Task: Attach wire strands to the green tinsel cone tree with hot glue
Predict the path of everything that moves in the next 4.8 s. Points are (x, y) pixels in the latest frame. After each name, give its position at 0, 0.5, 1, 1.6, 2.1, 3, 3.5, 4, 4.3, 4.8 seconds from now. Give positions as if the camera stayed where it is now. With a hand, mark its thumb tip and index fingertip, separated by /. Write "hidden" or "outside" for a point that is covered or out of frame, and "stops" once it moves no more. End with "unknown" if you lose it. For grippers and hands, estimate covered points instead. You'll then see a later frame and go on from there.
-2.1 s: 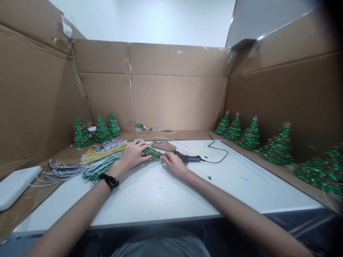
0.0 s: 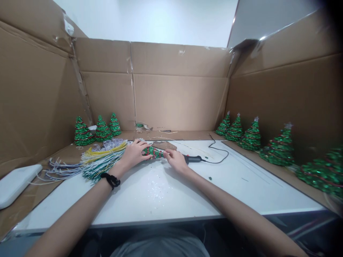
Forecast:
left hand: (152, 155)/(152, 146) (152, 155)/(151, 146) (153, 155)/(151, 146) (151, 154)/(150, 147) (149, 148)/(147, 143) (151, 150)/(153, 151) (155, 152)/(156, 154) stops

